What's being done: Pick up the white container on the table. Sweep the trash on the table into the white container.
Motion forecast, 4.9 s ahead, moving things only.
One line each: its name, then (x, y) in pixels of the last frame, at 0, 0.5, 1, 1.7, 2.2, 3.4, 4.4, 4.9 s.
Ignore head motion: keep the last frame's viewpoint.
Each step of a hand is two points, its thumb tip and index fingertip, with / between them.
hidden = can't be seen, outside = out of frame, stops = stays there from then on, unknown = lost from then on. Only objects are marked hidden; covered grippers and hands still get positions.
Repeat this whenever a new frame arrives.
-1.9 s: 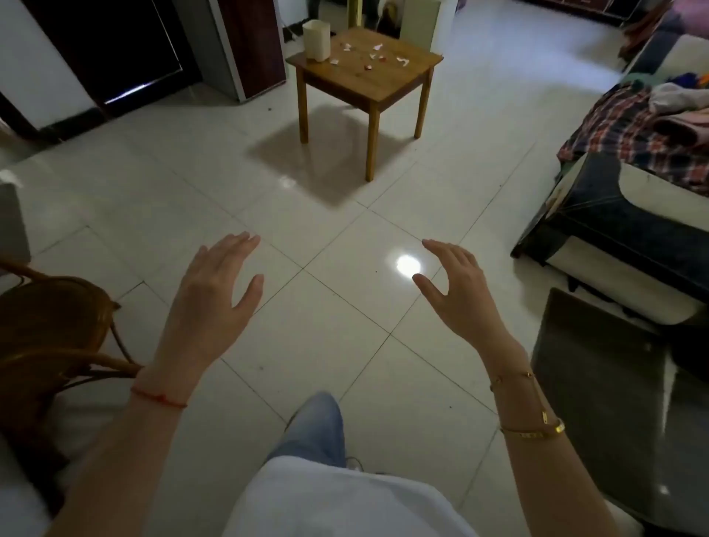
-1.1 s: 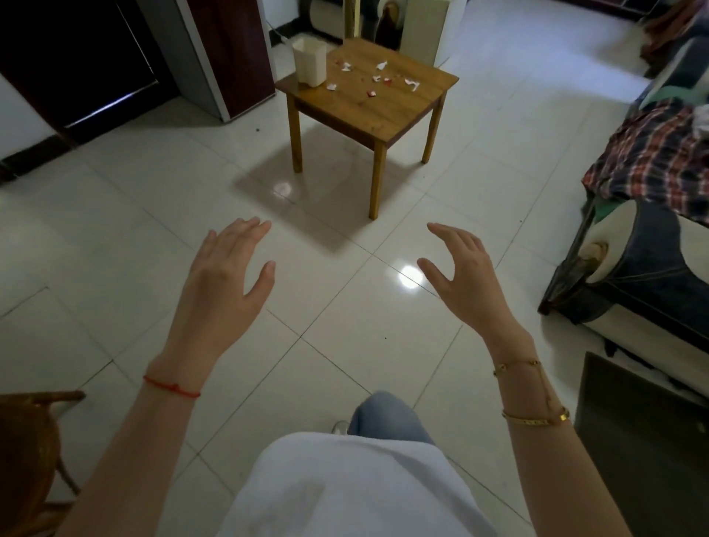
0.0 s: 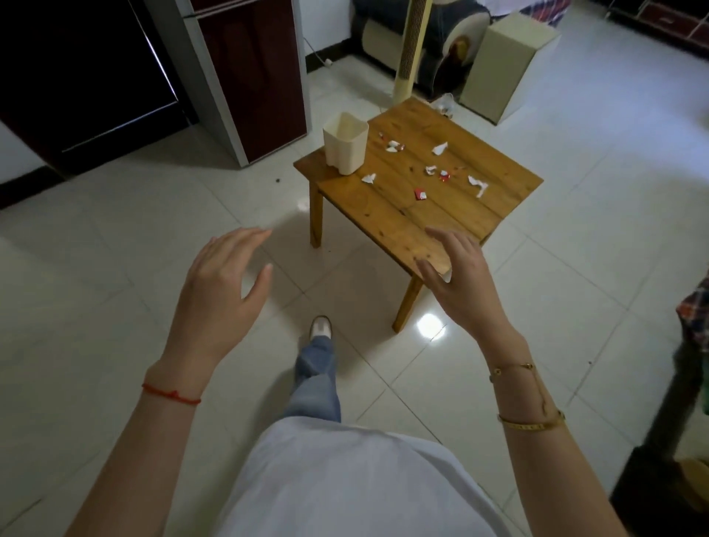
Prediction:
white plastic container: (346, 143) (346, 143) (346, 143) (346, 143) (346, 144) (342, 198) (331, 228) (333, 231)
small crumpled white paper: (369, 178) (369, 178) (369, 178) (369, 178) (369, 178) (369, 178) (359, 182) (341, 204)
left hand: (264, 266)/(265, 232) (282, 101)/(286, 82) (308, 79)/(313, 65) (326, 101)/(322, 99) (328, 127)/(330, 132) (318, 182)/(316, 187) (310, 213)/(310, 217) (314, 215)/(312, 219)
right hand: (418, 261)/(426, 232) (384, 118)/(395, 105) (395, 102)/(404, 92) (377, 107)/(383, 109) (372, 130)/(378, 132) (393, 178)/(401, 172) (361, 185)/(366, 178) (344, 214)/(345, 203)

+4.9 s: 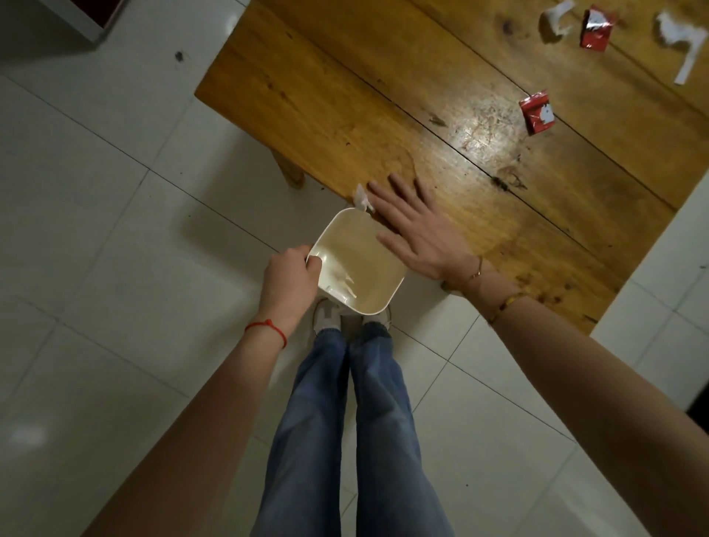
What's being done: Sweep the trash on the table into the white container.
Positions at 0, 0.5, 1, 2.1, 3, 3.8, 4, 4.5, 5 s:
white plastic container: (358, 262) (354, 261) (349, 265) (436, 300) (446, 314) (441, 323) (456, 330) (585, 390) outside
small crumpled white paper: (362, 198) (346, 206) (342, 206) (408, 292) (408, 292) hidden hidden hidden hidden
red candy wrapper: (537, 113) (537, 113) (537, 113) (532, 107) (466, 196) (428, 314) (434, 212) stops
left hand: (309, 256)/(311, 272) (308, 257)/(309, 274) (309, 255)/(314, 272) (394, 293)/(387, 312) (398, 313)/(403, 331) (407, 324)/(408, 336) (426, 338)/(429, 356) (562, 420)/(553, 423) outside
right hand: (377, 232)/(369, 192) (377, 233)/(373, 195) (359, 248)/(349, 208) (539, 157)/(544, 116) (493, 216)/(486, 178) (459, 343)/(439, 304) (487, 337)/(473, 294) outside outside

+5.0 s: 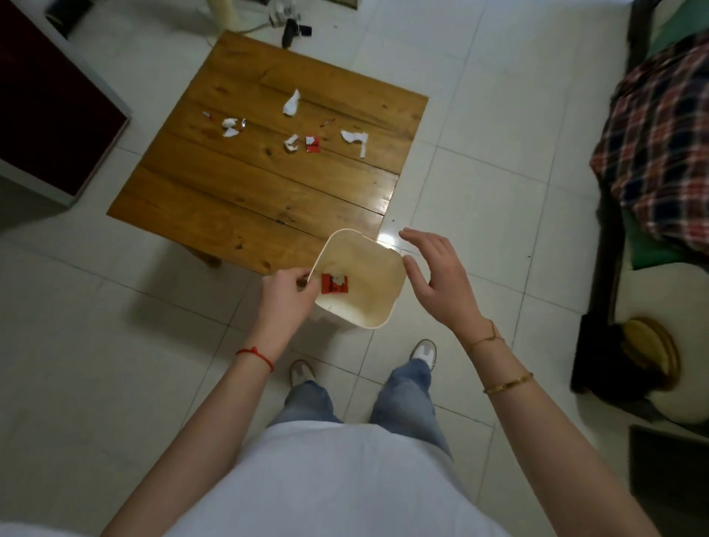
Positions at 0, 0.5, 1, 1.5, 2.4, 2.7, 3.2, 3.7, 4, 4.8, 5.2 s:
white plastic container: (357, 279) (473, 236) (472, 168) (439, 123) (435, 155) (427, 168) (420, 173) (421, 173) (426, 169) (453, 75) outside
L-shaped white paper scrap: (356, 140) (356, 140) (356, 140) (356, 140) (356, 140) (348, 142) (344, 162) (395, 195) (375, 113) stops
left hand: (316, 274)/(318, 269) (442, 236)/(430, 239) (444, 174)/(435, 180) (420, 141)/(412, 143) (434, 173)/(431, 176) (427, 185)/(429, 187) (422, 192)/(428, 193) (422, 191)/(430, 187) (430, 190)/(437, 186) (451, 88)/(447, 99) outside/(449, 19)
right hand: (406, 257)/(403, 236) (558, 207)/(546, 186) (522, 128)/(508, 114) (455, 54)/(437, 47) (380, 111)/(360, 108) (367, 129)/(348, 125) (379, 148)/(360, 147) (428, 163)/(411, 171) (422, 151)/(403, 152) (449, 36)/(428, 37) outside

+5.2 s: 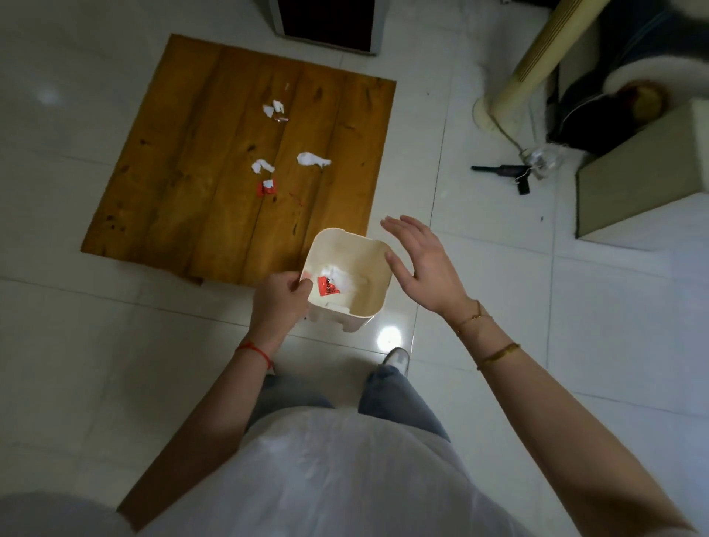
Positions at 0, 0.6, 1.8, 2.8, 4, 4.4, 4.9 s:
white plastic container: (347, 277) (388, 211) (384, 162) (396, 190) (386, 201) stops
long white paper wad: (312, 161) (312, 161) (312, 161) (306, 174) hidden hidden hidden
curled white paper scrap: (263, 166) (263, 166) (263, 166) (263, 166) (252, 166) (254, 185) (323, 207)
red candy wrapper: (267, 187) (267, 187) (267, 187) (267, 187) (267, 187) (268, 191) (338, 203)
thin red wrapper strip: (293, 197) (293, 197) (293, 197) (293, 197) (293, 197) (293, 197) (345, 204)
left hand: (314, 277)/(312, 281) (361, 221)/(356, 230) (382, 188)/(378, 186) (400, 212)/(401, 209) (389, 223)/(383, 224) stops
right hand: (386, 250)/(385, 226) (411, 171)/(398, 156) (328, 136)/(308, 137) (321, 170)/(303, 171) (279, 168)/(259, 168) (278, 183)/(259, 187) (344, 196)/(328, 206)

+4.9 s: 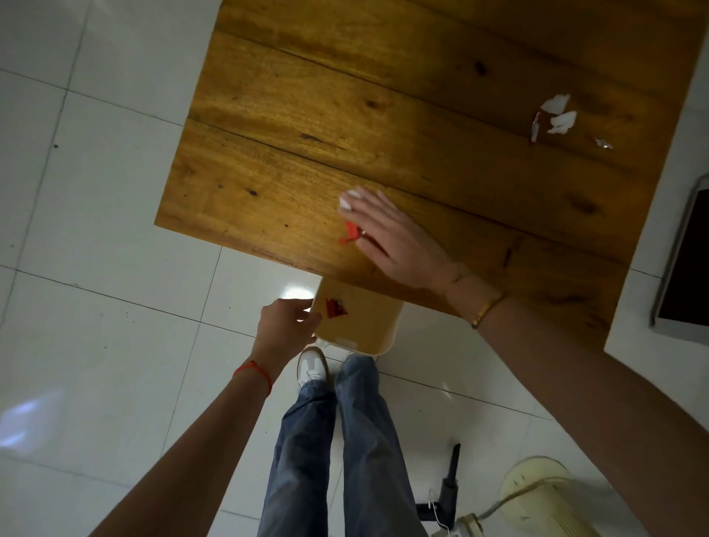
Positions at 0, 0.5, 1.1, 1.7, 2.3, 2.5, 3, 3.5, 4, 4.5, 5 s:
white plastic container: (356, 316) (349, 331) (402, 384) outside outside outside outside outside outside outside outside
red candy wrapper: (353, 228) (525, 196) outside stops
thin red wrapper strip: (349, 239) (503, 212) (686, 180) stops
small white paper scrap: (563, 123) (563, 123) (563, 123) (563, 123) (563, 123) (563, 123) (563, 123) (563, 123) (563, 123) (563, 123) (598, 122)
red and white wrapper strip: (535, 127) (535, 127) (535, 127) (535, 127) (535, 127) (535, 127) (535, 127) (535, 127) (535, 127) (535, 127) (546, 144)
left hand: (311, 314)/(317, 304) (312, 334)/(319, 339) (336, 390)/(343, 380) outside outside outside outside outside outside outside outside
right hand: (356, 236)/(344, 208) (352, 350)/(338, 324) (454, 385)/(445, 330) outside outside outside outside outside outside/(673, 71) (629, 104)/(584, 117) (602, 128)/(556, 138)

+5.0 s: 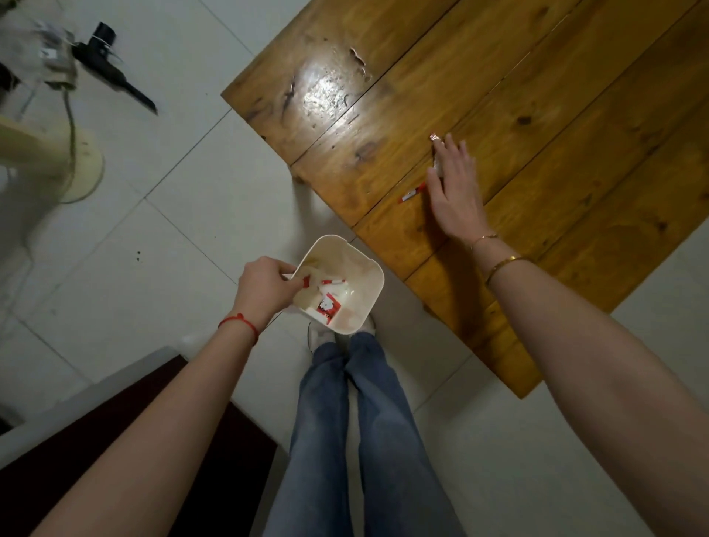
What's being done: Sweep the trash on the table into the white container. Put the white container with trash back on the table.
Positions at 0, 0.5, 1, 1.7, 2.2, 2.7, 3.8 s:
white plastic container: (337, 285) (342, 269) (346, 269) (348, 269) (341, 270) (319, 270) (507, 110)
small white paper scrap: (438, 167) (373, 218) (369, 228) (343, 291) stops
red and white wrapper strip: (435, 140) (364, 192) (363, 197) (352, 202) hidden hidden hidden
small red and silver wrapper strip: (413, 193) (366, 240) (360, 244) hidden hidden hidden hidden
left hand: (302, 276)/(304, 275) (307, 269)/(317, 271) (314, 265)/(319, 263) (310, 266)/(318, 263) (310, 271)/(319, 266) (272, 282)/(272, 273) (455, 98)/(466, 89)
right hand: (431, 167)/(439, 139) (371, 225)/(372, 193) (374, 230)/(372, 199) (364, 223)/(360, 189) (358, 289)/(351, 261) (379, 277)/(378, 248) (549, 152)/(559, 121)

